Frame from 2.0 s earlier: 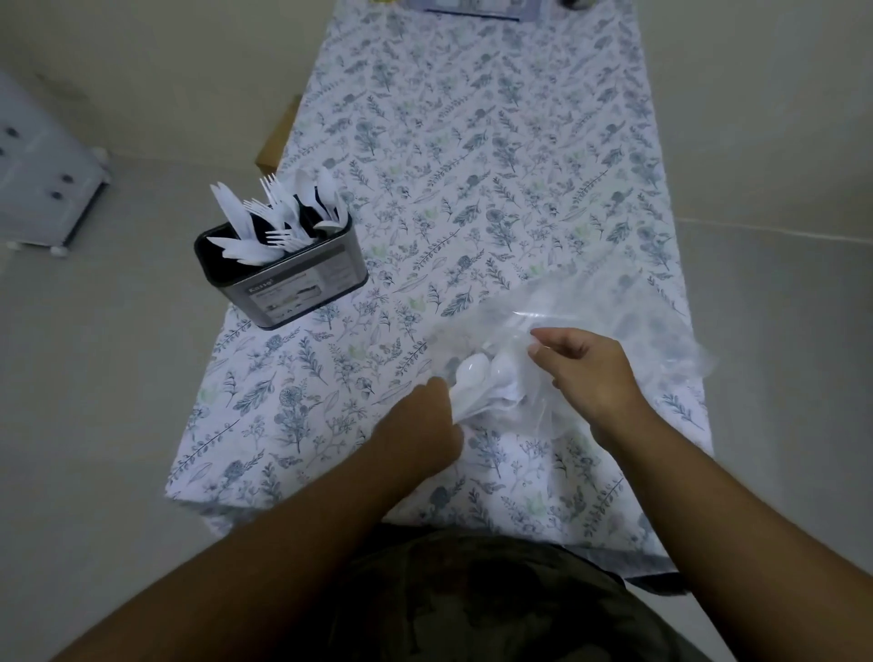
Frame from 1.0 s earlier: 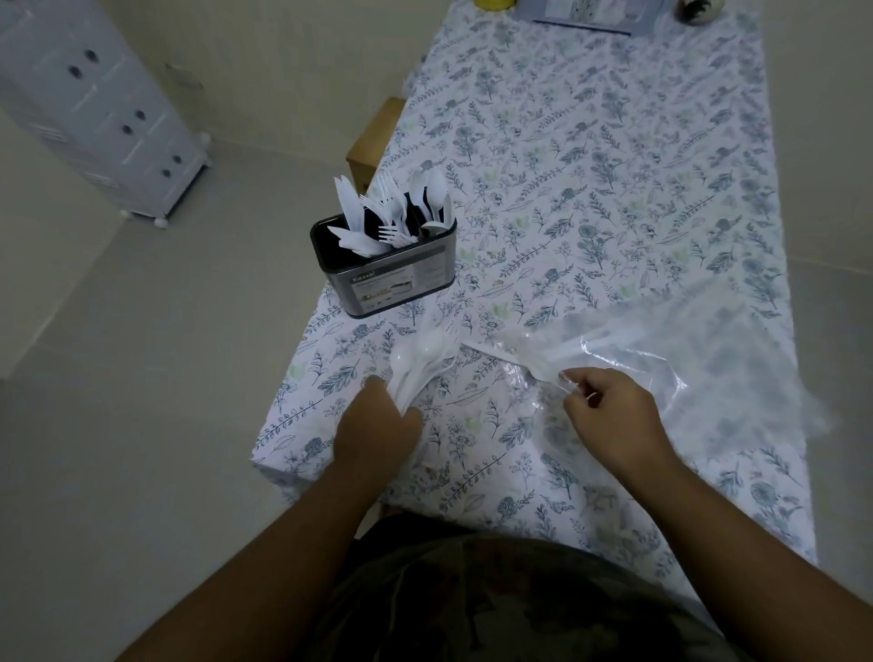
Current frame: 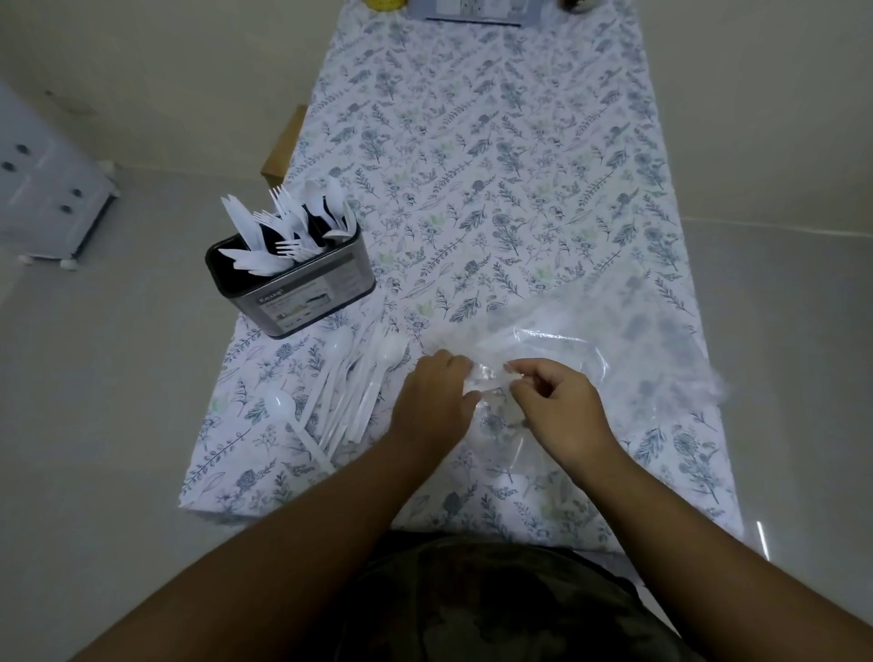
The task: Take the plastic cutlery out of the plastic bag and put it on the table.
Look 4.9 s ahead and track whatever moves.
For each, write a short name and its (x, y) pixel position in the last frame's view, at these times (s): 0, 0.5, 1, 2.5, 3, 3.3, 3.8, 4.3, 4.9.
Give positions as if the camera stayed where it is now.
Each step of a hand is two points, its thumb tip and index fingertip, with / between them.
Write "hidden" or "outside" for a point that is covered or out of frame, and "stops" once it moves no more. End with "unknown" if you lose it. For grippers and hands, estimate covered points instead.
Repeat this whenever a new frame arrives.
clear plastic bag: (587, 355) (588, 353) (588, 352) (571, 361) (584, 360) (576, 364) (580, 367) (591, 369) (565, 359)
white plastic fork: (484, 384) (497, 394) (497, 411) (365, 469) stops
left hand: (477, 390)/(467, 372) (457, 417)/(487, 384) (493, 410)/(481, 389) (488, 418)/(489, 432) (523, 436)/(531, 421) (504, 425)/(513, 432) (538, 439)/(526, 444) (509, 437)/(512, 427) (477, 422)/(474, 430)
right hand: (517, 380)/(503, 364) (529, 368)/(518, 352) (530, 371)/(519, 357) (599, 398)/(586, 373) (579, 457)/(577, 426) (568, 460)/(575, 408) (550, 414)/(559, 413) (576, 421)/(576, 434) (562, 390)/(562, 393)

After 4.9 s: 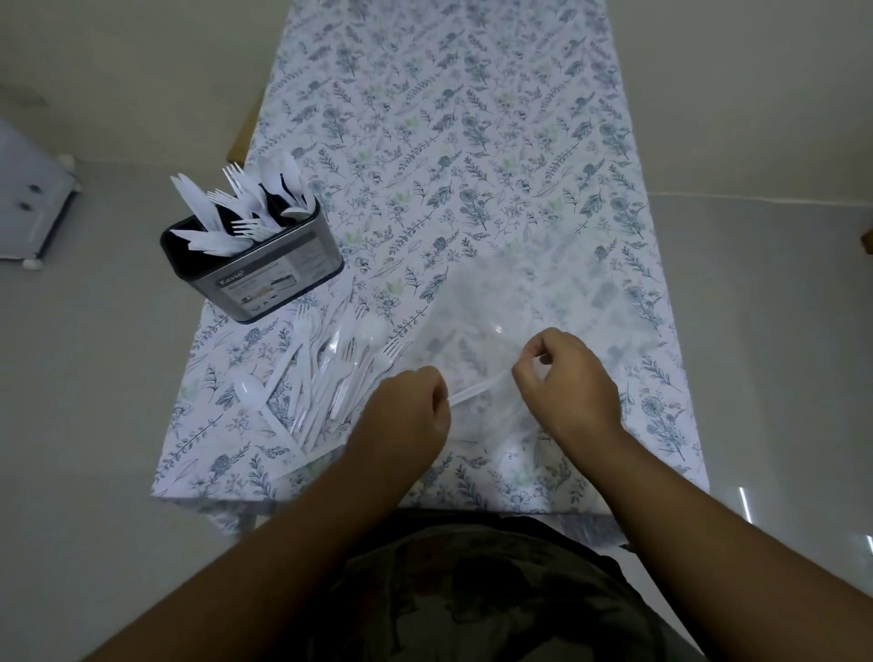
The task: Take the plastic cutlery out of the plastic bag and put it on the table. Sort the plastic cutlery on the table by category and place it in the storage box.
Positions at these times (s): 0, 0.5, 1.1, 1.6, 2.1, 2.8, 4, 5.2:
clear plastic bag: (532, 328) (537, 287) (527, 281) (421, 231) (446, 256) stops
bunch of mixed white plastic cutlery: (331, 375) (331, 375) (337, 357) (343, 349) (353, 332) (364, 347) (348, 346) (348, 346)
bunch of white plastic knives: hidden hidden hidden hidden hidden hidden (366, 354) (439, 362)
left hand: (444, 392)/(442, 401) (287, 406)/(295, 391) (368, 400)/(307, 352) (362, 378)/(309, 329) (361, 364)/(340, 329) (369, 376)/(341, 326) (315, 413)/(303, 416) (392, 367)/(383, 384)
right hand: (528, 357)/(528, 361) (512, 361)/(495, 351) (425, 372)/(419, 358) (393, 357)/(397, 350) (400, 369)/(388, 344) (420, 352)/(408, 332) (426, 360)/(421, 358) (420, 357)/(417, 372)

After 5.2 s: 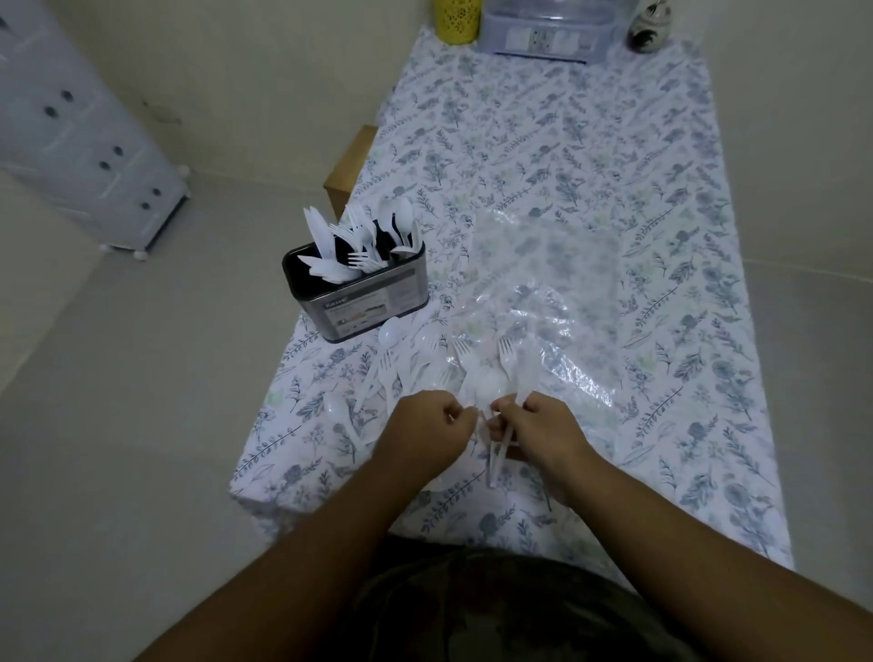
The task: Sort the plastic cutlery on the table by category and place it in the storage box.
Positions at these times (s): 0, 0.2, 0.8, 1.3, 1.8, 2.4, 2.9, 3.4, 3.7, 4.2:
bunch of white plastic knives: (514, 410) (538, 422) (532, 427) (522, 432) (512, 422) (516, 429) (517, 429) (503, 429) (492, 436) (496, 434)
left hand: (471, 408)/(459, 424) (449, 413)/(444, 417) (453, 410)/(440, 418) (451, 404)/(444, 418) (447, 380)/(439, 384) (457, 400)/(447, 419) (461, 396)/(451, 400) (397, 415)/(390, 422) (377, 439)/(371, 431) (382, 415)/(382, 432)
right hand: (499, 403)/(495, 417) (526, 419)/(509, 408) (523, 406)/(502, 408) (508, 413)/(490, 414) (493, 401)/(482, 395) (496, 410)/(484, 406) (495, 411)/(484, 408) (483, 433)/(470, 434) (472, 417)/(458, 426) (474, 425)/(460, 424)

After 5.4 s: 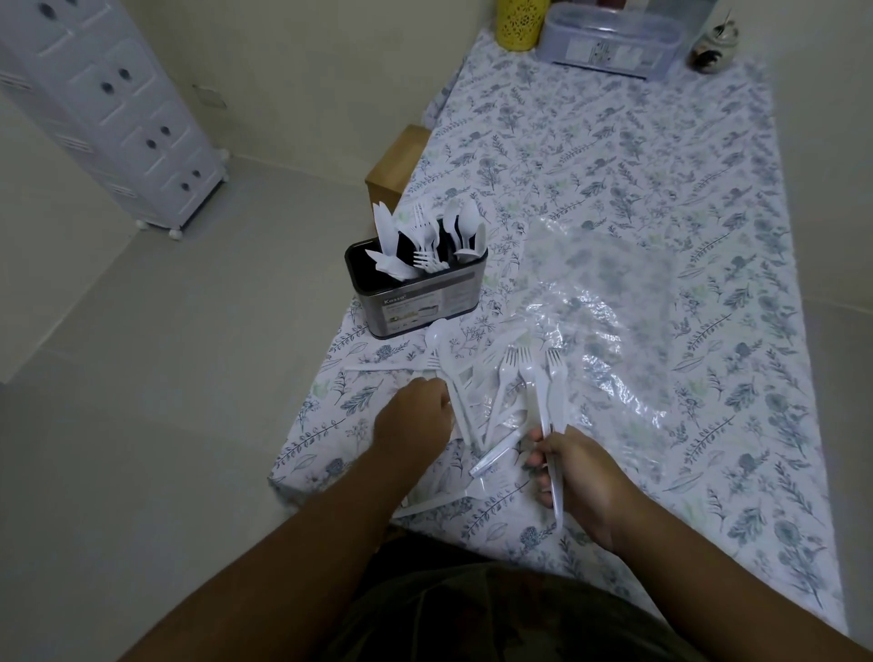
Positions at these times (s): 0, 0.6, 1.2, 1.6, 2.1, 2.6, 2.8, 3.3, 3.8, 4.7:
bunch of white plastic knives: (552, 444) (564, 438) (568, 419) (540, 434) (538, 453) (547, 452) stops
left hand: (444, 398)/(441, 408) (456, 353)/(466, 350) (489, 317)/(489, 323) (483, 432)/(479, 437) (449, 417)/(441, 420) (450, 414)/(440, 417) (434, 405)/(431, 409) (434, 392)/(432, 388) (477, 432)/(458, 427) (467, 421)/(454, 414)
right hand: (539, 454)/(526, 444) (547, 438)/(536, 429) (545, 423)/(539, 399) (522, 414)/(509, 416) (514, 439)/(505, 432) (522, 442)/(513, 433) stops

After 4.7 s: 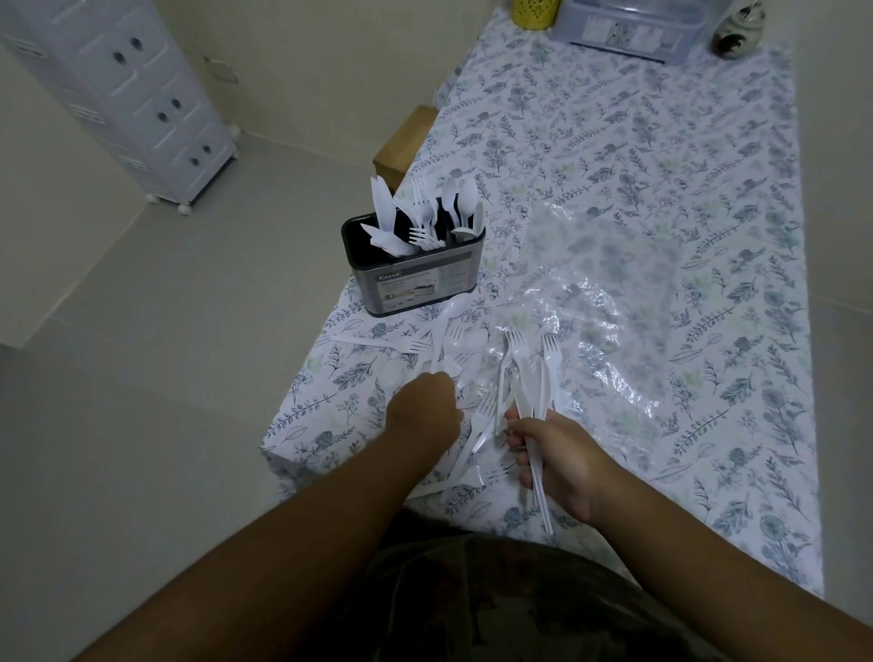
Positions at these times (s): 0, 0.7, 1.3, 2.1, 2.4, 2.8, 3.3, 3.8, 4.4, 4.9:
bunch of mixed white plastic cutlery: (475, 382) (475, 382) (469, 381) (461, 395) (461, 395) (474, 399) (480, 393) (442, 392) stops
bunch of white plastic knives: (533, 440) (515, 428) (525, 429) (541, 425) (556, 425) (589, 422) (585, 434) (561, 412) (470, 389) (363, 245)
left hand: (457, 401)/(445, 394) (504, 435)/(490, 441) (476, 413)/(463, 362) (417, 416)/(412, 393) (408, 387)/(411, 400) (438, 415)/(441, 399) (468, 426)/(453, 379) (501, 440)/(494, 420) (460, 404)/(462, 391) (350, 274)/(350, 251)
right hand: (509, 427)/(500, 420) (492, 414)/(475, 424) (502, 421)/(507, 426) (521, 416)/(510, 414) (534, 417)/(526, 415) (573, 409)/(566, 407) (571, 423)/(561, 415) (541, 409)/(533, 401) (465, 388)/(456, 406) (363, 266)/(362, 241)

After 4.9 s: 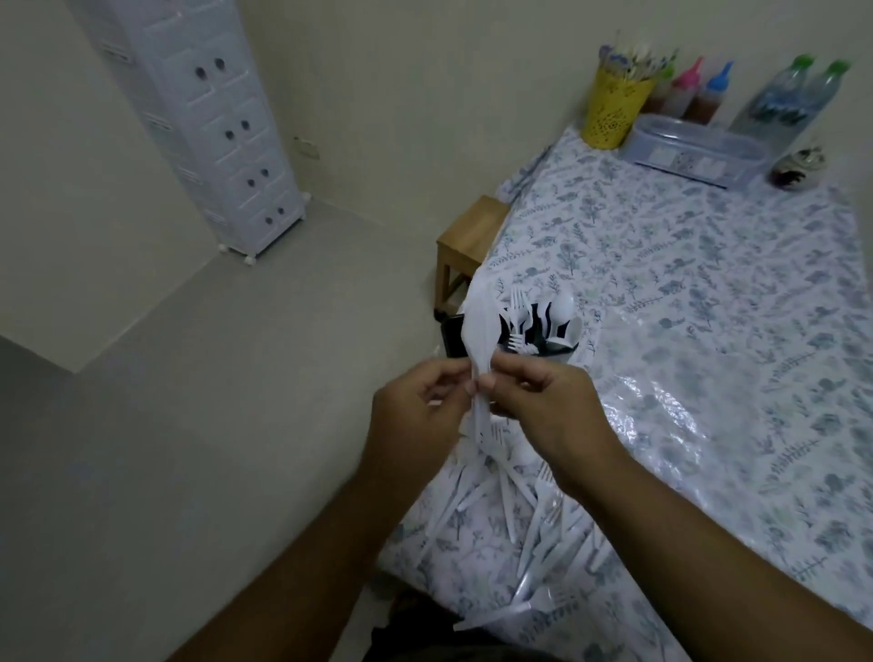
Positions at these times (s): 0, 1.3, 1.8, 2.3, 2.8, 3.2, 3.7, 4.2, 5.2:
bunch of white plastic knives: (480, 355) (456, 320) stops
bunch of white plastic forks: hidden hidden (518, 475) (617, 546) (593, 497) (588, 524) (594, 529) (601, 525) (634, 577)
left hand: (470, 385)/(473, 363) (435, 423)/(436, 407) (450, 467)/(454, 468) (485, 425)/(475, 413) (558, 453)/(554, 459) (504, 425)/(500, 422) (508, 438)/(491, 444) (551, 443)/(547, 461) (599, 539)/(602, 574)
right hand: (485, 379)/(484, 354) (526, 403)/(520, 404) (545, 492)/(535, 487) (601, 517)/(595, 531) (582, 496)/(581, 503) (576, 499)/(560, 516) (586, 502)/(562, 513) (596, 505)/(573, 504) (616, 546)/(604, 566)

